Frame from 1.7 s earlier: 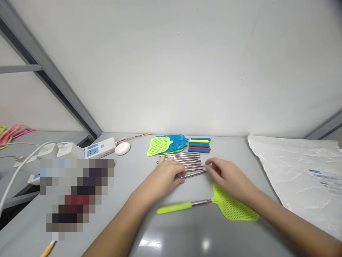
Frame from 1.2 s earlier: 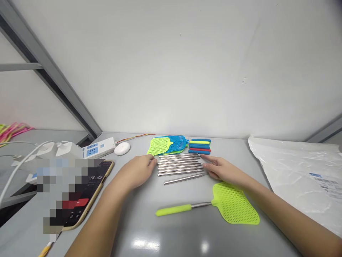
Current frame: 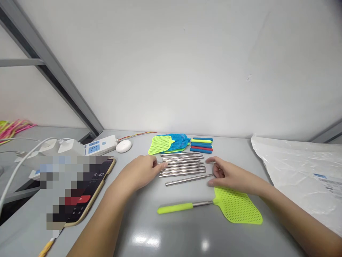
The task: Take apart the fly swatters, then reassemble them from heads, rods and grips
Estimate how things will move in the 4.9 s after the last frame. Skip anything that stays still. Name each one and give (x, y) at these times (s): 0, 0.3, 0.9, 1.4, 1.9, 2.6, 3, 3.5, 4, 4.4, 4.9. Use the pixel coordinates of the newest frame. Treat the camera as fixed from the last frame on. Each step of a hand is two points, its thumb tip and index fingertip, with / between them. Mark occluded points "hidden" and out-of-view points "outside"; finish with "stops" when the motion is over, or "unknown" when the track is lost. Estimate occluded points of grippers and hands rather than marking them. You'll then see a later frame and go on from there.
telescopic metal rod: (187, 180) (187, 179) (184, 174) (184, 176) (184, 182) stops
left hand: (165, 164)/(155, 172) (171, 183)/(158, 181) (166, 178)/(156, 177) (167, 180)/(158, 164) (171, 174)/(160, 157) (170, 171)/(161, 156) (168, 169)/(162, 155) (171, 185)/(160, 165) (165, 179)/(160, 164) (164, 179)/(161, 164) (158, 183)/(159, 167)
right hand: (210, 182)/(205, 164) (208, 176)/(213, 178) (203, 172)/(210, 173) (205, 174)/(210, 174) (204, 173)/(205, 156) (204, 173)/(203, 154) (205, 178)/(201, 159) (208, 186)/(207, 167) (208, 174)/(210, 175) (208, 173)/(210, 174) (200, 230)/(203, 212)

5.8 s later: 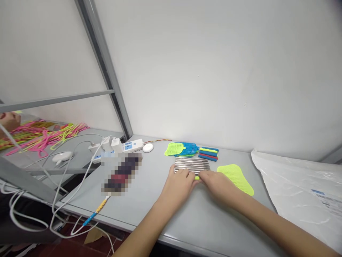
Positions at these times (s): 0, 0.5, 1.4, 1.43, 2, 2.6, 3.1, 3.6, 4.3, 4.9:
green fly swatter head: (236, 179) (254, 169) (246, 148) (245, 147) (263, 132) (255, 148) (248, 161) (247, 154) (246, 153) (253, 167)
green handle grip: (191, 177) (207, 161) (212, 171) (212, 172) (214, 179) (214, 169) (210, 158) (207, 145) stops
telescopic metal rod: hidden hidden hidden hidden (227, 168) (224, 161) (208, 177) (209, 147) (208, 148) (208, 164)
left hand: (198, 181)/(192, 181) (215, 163)/(207, 160) (221, 170)/(212, 179) (220, 169)/(212, 179) (219, 184)/(206, 184) (216, 161)/(219, 172) (214, 160)/(214, 159) (213, 166)/(213, 170) (214, 167)/(213, 171) (205, 157)/(199, 164)
right hand: (204, 181)/(205, 187) (222, 161)/(220, 166) (220, 164)/(223, 166) (220, 163)/(222, 165) (233, 154)/(232, 156) (234, 155)/(229, 155) (220, 168)/(216, 165) (214, 147)/(213, 150) (217, 148)/(213, 149) (217, 160)/(216, 161)

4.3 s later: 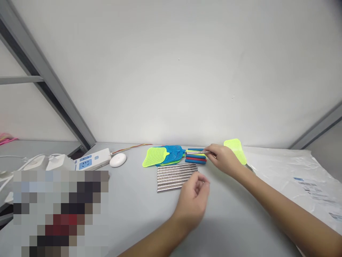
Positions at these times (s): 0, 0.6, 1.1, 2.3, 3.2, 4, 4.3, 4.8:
green fly swatter head: (235, 151) (249, 166) (226, 153) (219, 162) (244, 144) (211, 161) (208, 163) (177, 150)
telescopic metal rod: (197, 151) (201, 172) (195, 162) (189, 221) (197, 221) (188, 211) (187, 218) (183, 209)
left hand: (209, 183)/(209, 188) (197, 170)/(190, 179) (183, 159)/(175, 169) (211, 181)/(215, 197) (213, 181)/(216, 197) (192, 161)/(199, 167) (205, 169)/(206, 174) (189, 160)/(188, 158)
right hand: (208, 152)/(204, 154) (211, 169)/(209, 170) (226, 163)/(217, 159) (220, 173)/(208, 167) (256, 150)/(242, 140) (219, 165)/(208, 159) (215, 169)/(204, 163) (197, 157)/(192, 151)

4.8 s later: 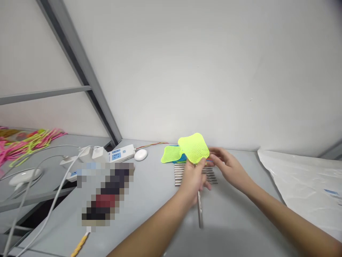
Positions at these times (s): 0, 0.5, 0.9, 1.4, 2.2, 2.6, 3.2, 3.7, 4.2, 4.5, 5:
green fly swatter head: (194, 148) (174, 149) (170, 155) stops
telescopic metal rod: (199, 200) (203, 209) (203, 208) (198, 195) (201, 181) (222, 189) (221, 178) (208, 191) (202, 190) (201, 185) (200, 186)
left hand: (206, 157)/(204, 156) (205, 170)/(206, 170) (198, 169)/(202, 170) (191, 161)/(198, 166) (200, 154)/(206, 160) (232, 188)/(235, 199) (222, 181)/(216, 185) (203, 192)/(201, 193) (198, 190)/(196, 192) (194, 186)/(193, 185) (195, 186)/(194, 175)
right hand: (213, 155)/(208, 150) (178, 140)/(178, 138) (179, 146)/(176, 146) (188, 147)/(187, 150) (202, 200)/(199, 207) unknown

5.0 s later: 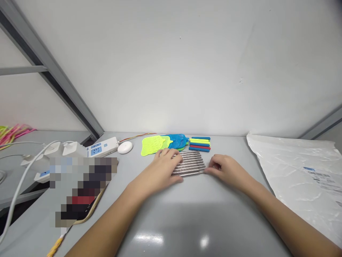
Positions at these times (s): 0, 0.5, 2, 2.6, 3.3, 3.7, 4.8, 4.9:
left hand: (182, 176)/(180, 165) (160, 187)/(155, 176) (169, 189)/(158, 173) (169, 191)/(159, 172) unknown
right hand: (207, 168)/(213, 172) (213, 162)/(215, 158) (205, 175)/(208, 162) (208, 173)/(209, 161) (217, 193)/(215, 174) (216, 193)/(214, 174) (207, 142)/(206, 141) (207, 140)/(206, 140)

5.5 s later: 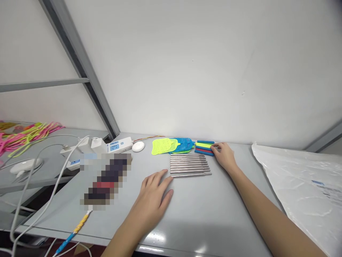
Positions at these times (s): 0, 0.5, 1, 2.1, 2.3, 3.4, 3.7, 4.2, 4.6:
green handle grip: (204, 146) (204, 145) (212, 134) (217, 153) (212, 156) (207, 151) (205, 155) stops
telescopic metal rod: (191, 176) (191, 176) (197, 173) (217, 178) (205, 169) (176, 144) (177, 145) (178, 146) (178, 148)
left hand: (170, 191)/(175, 179) (173, 186)/(179, 179) (201, 172)/(197, 170) (218, 178)/(219, 181) (210, 159)/(211, 156) (164, 136)/(166, 138) (165, 137)/(167, 138) (167, 139)/(169, 140) (168, 141)/(169, 142)
right hand: (213, 146)/(212, 147) (212, 147)/(212, 147) (220, 140)/(220, 137) (220, 140)/(217, 143) (218, 142)/(216, 148) (213, 154)/(213, 150) stops

